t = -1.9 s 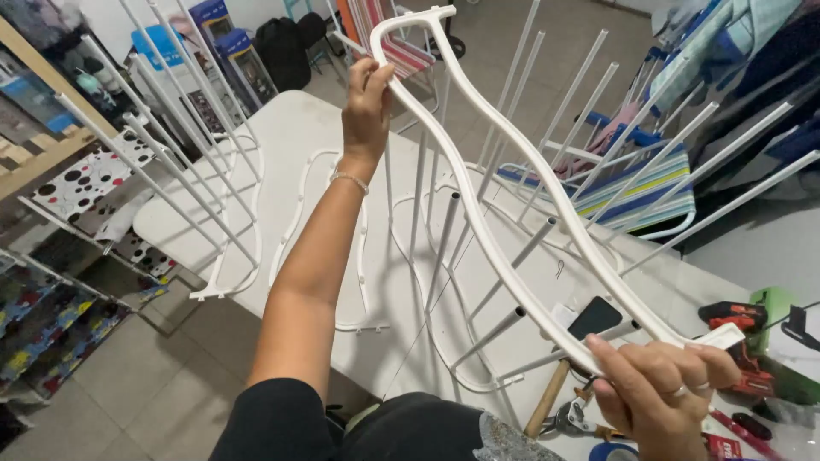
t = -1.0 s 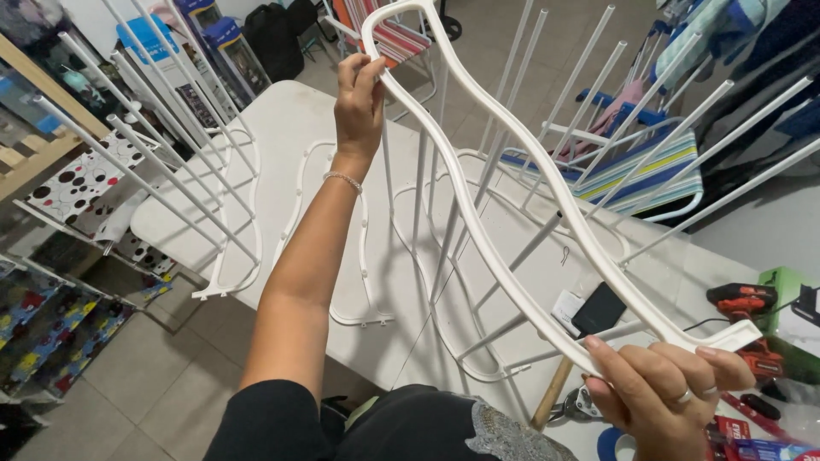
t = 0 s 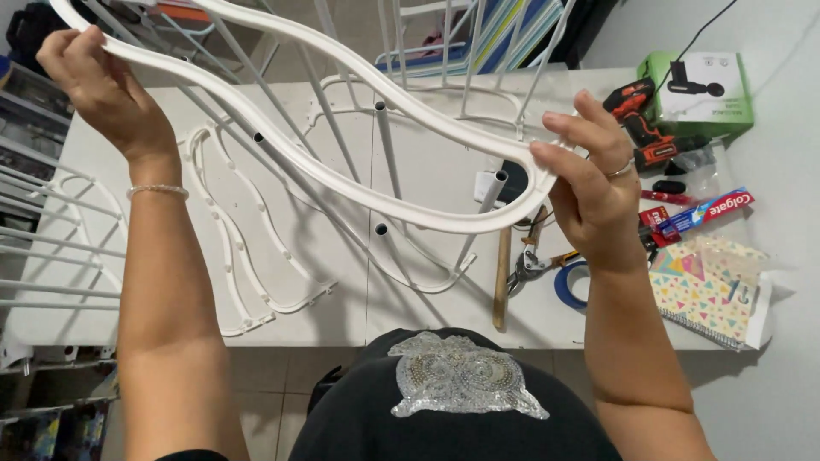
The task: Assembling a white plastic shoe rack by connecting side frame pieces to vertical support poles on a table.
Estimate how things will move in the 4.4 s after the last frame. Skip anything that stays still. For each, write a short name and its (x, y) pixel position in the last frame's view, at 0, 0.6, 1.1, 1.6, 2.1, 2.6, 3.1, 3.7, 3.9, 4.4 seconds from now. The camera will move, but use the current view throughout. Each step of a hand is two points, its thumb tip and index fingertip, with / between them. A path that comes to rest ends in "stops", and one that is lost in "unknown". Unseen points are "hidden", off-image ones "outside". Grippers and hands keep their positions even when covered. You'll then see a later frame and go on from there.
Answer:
white wavy plastic side frame: (340, 118) (309, 100) (317, 114) (311, 115) (325, 115) (337, 121) (329, 119) (331, 115) (332, 114) (331, 105)
left hand: (93, 63)/(102, 37) (49, 31)/(41, 7) (117, 1)/outside (147, 22)/outside (156, 32)/(136, 7) (172, 33)/(149, 6) (169, 39)/(141, 12) (176, 41)/(130, 16) (174, 45)/(127, 22) (248, 24)/(309, 33)
right hand: (549, 157)/(540, 148) (560, 163)/(542, 148) (518, 225)/(514, 196) (524, 210)/(518, 182) (535, 222)/(532, 185) (543, 227)/(540, 189) (535, 224)/(532, 189) (532, 218)/(531, 188) (533, 214)/(525, 184) (536, 212)/(529, 181)

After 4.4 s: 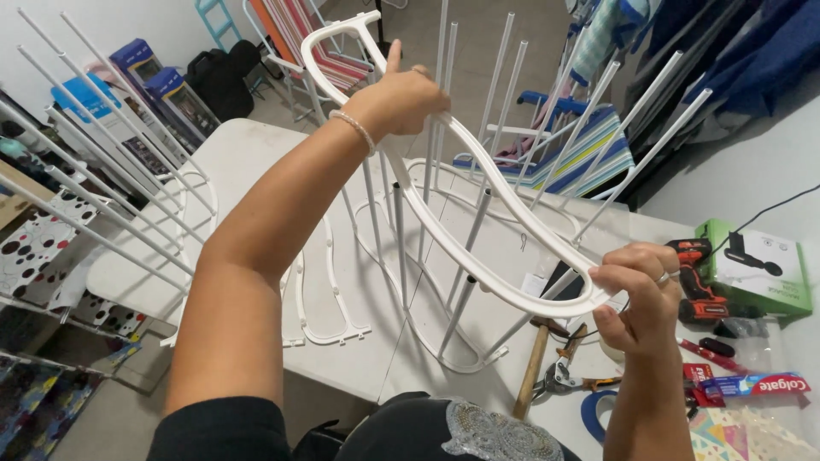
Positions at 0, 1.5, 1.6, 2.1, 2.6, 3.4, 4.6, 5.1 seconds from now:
white wavy plastic side frame: (448, 173) (438, 162) (438, 163) (436, 161) (429, 160) (449, 168) (469, 175) (449, 165)
left hand: (405, 104)/(441, 121) (478, 207)/(506, 198) (480, 207)/(507, 198) (478, 207)/(502, 196) (483, 213)/(505, 200) (573, 294)/(610, 242) (589, 258)/(588, 261) (586, 253)/(575, 259)
right hand: (600, 302)/(597, 276) (571, 276)/(583, 258) (570, 276)/(583, 258) (565, 282)/(577, 257) (554, 270)/(583, 245) (548, 281)/(575, 262) (554, 267)/(556, 262) (546, 260)/(552, 263)

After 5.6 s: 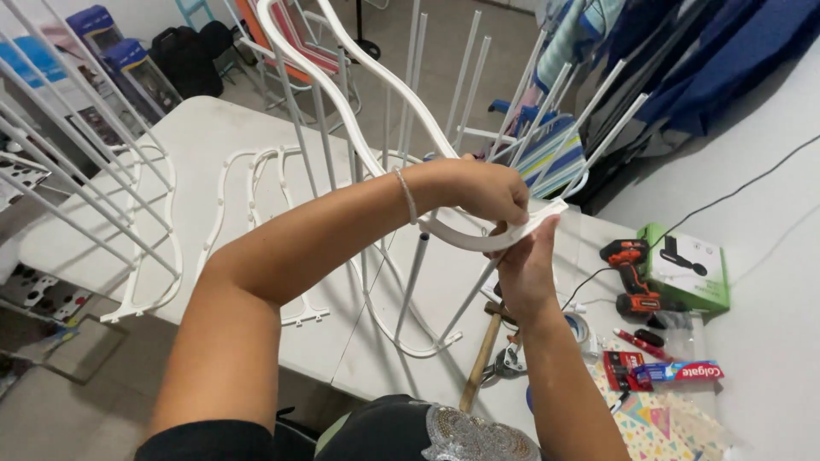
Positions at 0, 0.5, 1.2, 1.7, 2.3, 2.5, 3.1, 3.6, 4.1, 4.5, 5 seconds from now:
white wavy plastic side frame: (397, 134) (385, 118) (388, 113) (400, 122) (382, 138) (363, 129) (380, 133) (387, 124) (383, 121) (381, 119) (380, 131)
left hand: (525, 220)/(521, 227) (527, 208)/(513, 226) (505, 209)/(490, 227) (451, 173)/(455, 177) (437, 268)/(443, 244) (426, 266)/(432, 253) (436, 254)/(449, 227) (449, 256)/(454, 239) (448, 252)/(457, 239) (432, 231)/(451, 226) (457, 181)/(458, 163)
right hand: (564, 217)/(496, 224) (532, 213)/(499, 220) (522, 208)/(509, 208) (562, 220)/(528, 205) (488, 255)/(498, 231) (432, 252)/(432, 223) (452, 239)/(452, 224) (454, 235)/(458, 220) (461, 235)/(454, 214) (452, 238)/(448, 216) (444, 156)/(450, 136)

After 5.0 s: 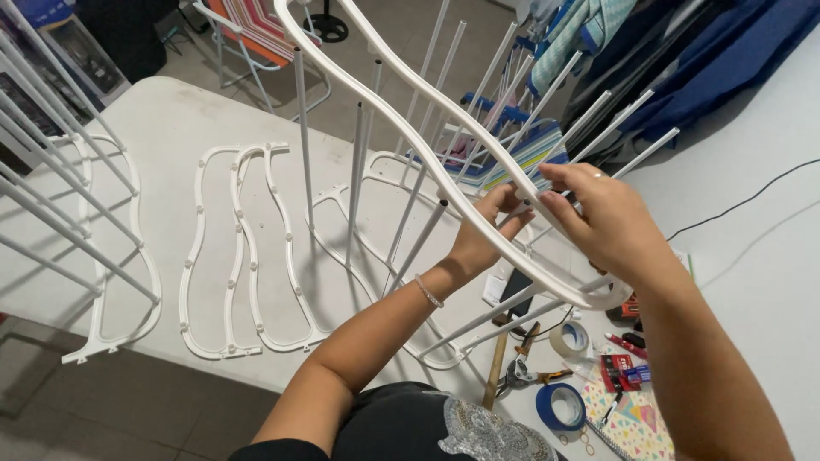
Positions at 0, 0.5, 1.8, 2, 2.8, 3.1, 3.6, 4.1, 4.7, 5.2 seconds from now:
white wavy plastic side frame: (461, 160) (461, 160) (477, 156) (476, 157) (460, 140) (459, 144) (451, 137) (446, 141) (430, 128) (427, 119)
left hand: (531, 214)/(531, 194) (532, 209)/(533, 194) (533, 211)/(536, 218) (534, 213)/(533, 222) (448, 223)/(443, 194) (451, 214)/(459, 205) (436, 204)/(451, 200) (460, 145)/(462, 138) (390, 166)/(395, 158) (378, 124)/(384, 116)
right hand: (543, 196)/(539, 171) (529, 202)/(523, 174) (533, 200)/(538, 195) (545, 205)/(538, 194) (486, 200)/(471, 182) (470, 210)/(457, 182) (472, 208)/(452, 180) (462, 125)/(458, 112) (434, 98)/(427, 72) (394, 121)/(399, 121)

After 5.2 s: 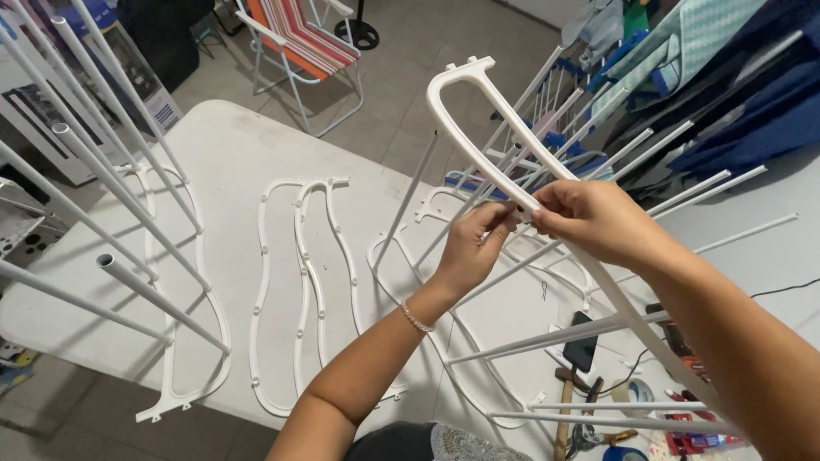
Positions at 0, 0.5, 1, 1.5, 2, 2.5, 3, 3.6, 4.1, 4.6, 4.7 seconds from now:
left hand: (514, 218)/(521, 209) (525, 229)/(530, 220) (518, 231)/(524, 228) (520, 234)/(530, 222) (513, 231)/(525, 219) (515, 230)/(527, 217) (519, 218)/(531, 213) (513, 154)/(511, 136) (522, 155)/(515, 136) (513, 161)/(502, 146) (478, 175)/(473, 182)
right hand: (534, 217)/(531, 211) (555, 203)/(548, 202) (523, 229)/(529, 211) (531, 229)/(533, 211) (532, 229)/(531, 211) (530, 231)/(532, 214) (529, 222)/(538, 202) (519, 141)/(520, 131) (524, 138)/(525, 131) (523, 144)/(528, 138) (519, 139)/(527, 129)

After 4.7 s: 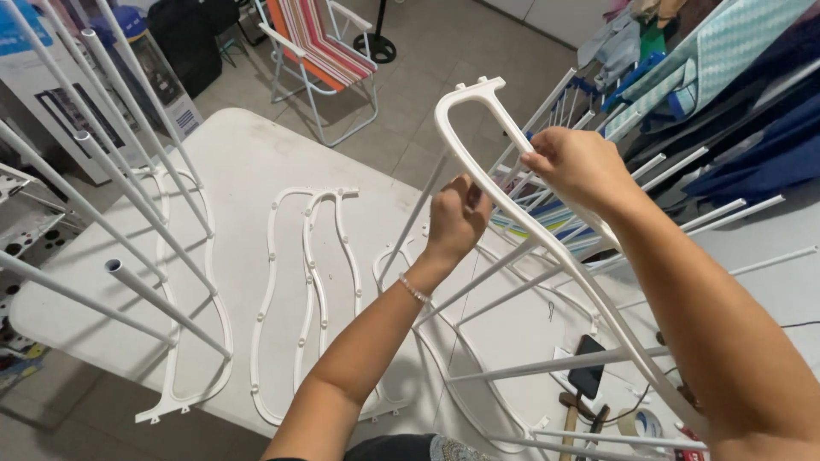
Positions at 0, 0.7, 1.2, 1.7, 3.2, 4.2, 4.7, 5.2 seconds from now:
white wavy plastic side frame: (571, 233) (564, 228) (561, 226) (560, 226) (556, 229) (551, 224) (557, 230) (571, 247)
left hand: (484, 191)/(479, 199) (455, 164)/(454, 156) (451, 162)/(452, 153) (452, 161)/(453, 151) (467, 122)/(473, 148) (459, 133)/(457, 140) (438, 134)/(417, 133) (545, 223)/(528, 254)
right hand: (525, 158)/(534, 148) (458, 141)/(453, 143) (456, 139)/(448, 146) (455, 137)/(448, 148) (448, 140)/(453, 147) (504, 117)/(488, 171) (548, 108)/(545, 143) (582, 174)/(555, 241)

